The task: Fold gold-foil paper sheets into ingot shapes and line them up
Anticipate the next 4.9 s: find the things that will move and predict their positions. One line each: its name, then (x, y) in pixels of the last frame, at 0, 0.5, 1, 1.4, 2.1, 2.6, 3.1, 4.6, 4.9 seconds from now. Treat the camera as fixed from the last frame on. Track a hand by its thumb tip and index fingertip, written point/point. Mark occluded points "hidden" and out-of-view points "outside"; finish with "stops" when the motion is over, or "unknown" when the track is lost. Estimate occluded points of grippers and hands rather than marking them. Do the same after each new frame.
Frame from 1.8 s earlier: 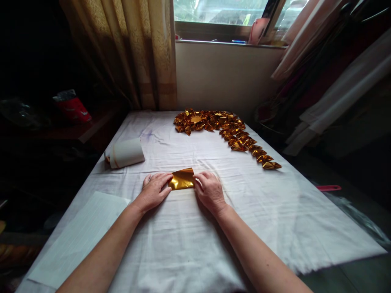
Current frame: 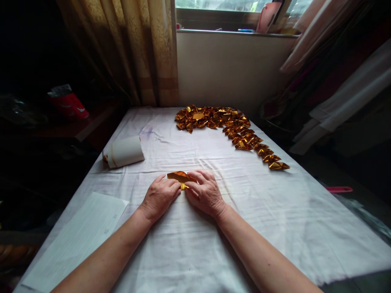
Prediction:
left hand: (180, 188)/(179, 190) (180, 189)/(180, 187) (176, 186)/(176, 188) (172, 184)/(170, 187) (171, 184)/(168, 189) (170, 184)/(167, 189) (171, 184)/(167, 184) (180, 202)/(183, 187) (171, 203)/(174, 189)
right hand: (187, 188)/(183, 185) (189, 188)/(190, 184) (193, 182)/(192, 183) (194, 180)/(194, 183) stops

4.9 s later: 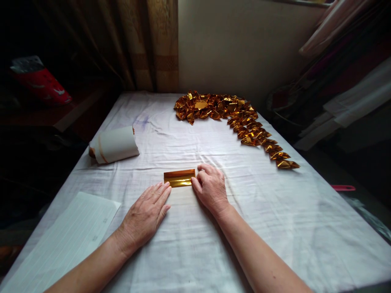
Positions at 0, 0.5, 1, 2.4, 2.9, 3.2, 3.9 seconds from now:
left hand: (169, 205)/(172, 188) (170, 204)/(171, 187) (168, 203)/(172, 189) (169, 190)/(172, 188) (169, 191)/(172, 188) (168, 191)/(172, 187) (182, 199)/(180, 178)
right hand: (194, 177)/(195, 182) (176, 197)/(171, 181) (188, 200)/(188, 181) (196, 183)/(195, 172) (198, 181)/(195, 179) (197, 182)/(195, 182) (189, 188)/(182, 183)

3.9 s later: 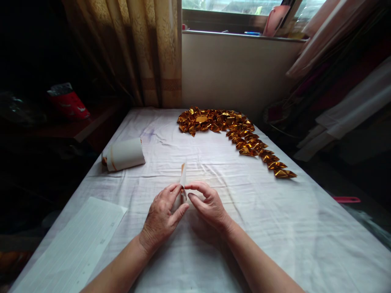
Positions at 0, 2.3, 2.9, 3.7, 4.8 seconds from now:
gold foil paper sheet: (183, 181) (185, 188) (183, 189) (183, 188) (182, 186)
left hand: (184, 204)/(183, 185) (174, 197)/(179, 192) (177, 204)/(178, 205) (175, 198)/(177, 190) (191, 217)/(191, 199)
right hand: (191, 193)/(185, 189) (192, 197)/(189, 198) (194, 197)/(191, 197) (197, 189)/(200, 193) (193, 190)/(196, 187)

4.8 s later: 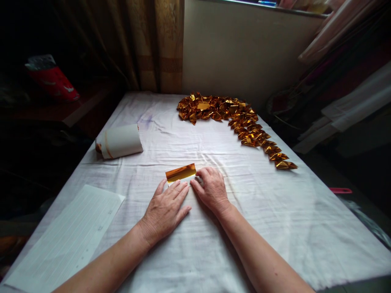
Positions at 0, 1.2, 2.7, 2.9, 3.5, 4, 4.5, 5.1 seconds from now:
gold foil paper sheet: (181, 175) (182, 177) (188, 187) (187, 186) (186, 182) (185, 184) (183, 182) (181, 179)
left hand: (190, 206)/(190, 188) (172, 204)/(176, 194) (172, 182)/(171, 172) (171, 182)/(167, 165) (185, 203)/(184, 184) (182, 204)/(185, 192) (172, 185)/(175, 175) (192, 213)/(191, 189)
right hand: (193, 179)/(196, 177) (201, 192)/(196, 176) (204, 177)/(204, 165) (200, 175)/(201, 163) (206, 188)/(194, 175) (194, 193)/(191, 193) (191, 180)/(193, 183) (190, 177)/(194, 181)

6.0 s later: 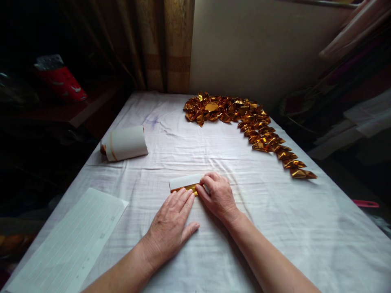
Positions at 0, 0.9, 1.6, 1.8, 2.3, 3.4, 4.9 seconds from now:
gold foil paper sheet: (185, 186) (185, 185) (183, 189) (183, 181) (186, 170) (190, 171) (190, 172)
left hand: (196, 223)/(196, 195) (196, 221)/(195, 196) (176, 227)/(177, 201) (179, 213)/(178, 191) (175, 188)/(175, 178) (184, 193)/(185, 174) (178, 179)/(178, 181)
right hand: (197, 185)/(199, 187) (199, 195)/(192, 184) (191, 212)/(189, 189) (189, 200)/(189, 180) (191, 188)/(190, 171) (196, 190)/(197, 172) (186, 179)/(187, 183)

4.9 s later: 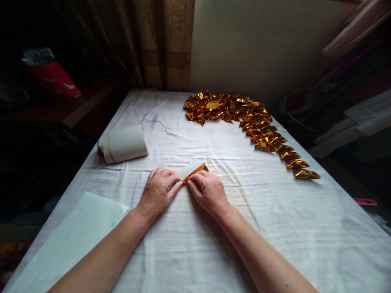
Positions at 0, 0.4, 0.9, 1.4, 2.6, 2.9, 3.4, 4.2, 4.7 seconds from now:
gold foil paper sheet: (192, 173) (192, 172) (192, 172) (191, 171) (190, 175) (188, 184) (192, 185) (190, 184) (189, 183)
left hand: (181, 182)/(180, 183) (183, 180)/(179, 183) (182, 180)/(178, 182) (180, 181)/(179, 181) (182, 180)/(181, 183) (179, 184)/(181, 183) (189, 188)/(181, 184) stops
right hand: (189, 181)/(190, 184) (190, 180)/(190, 181) (188, 180)/(190, 183) (192, 178)/(191, 184) (201, 180)/(195, 177) (197, 187)/(194, 190) (200, 188)/(198, 188) (196, 180)/(199, 183) (193, 182)/(199, 183)

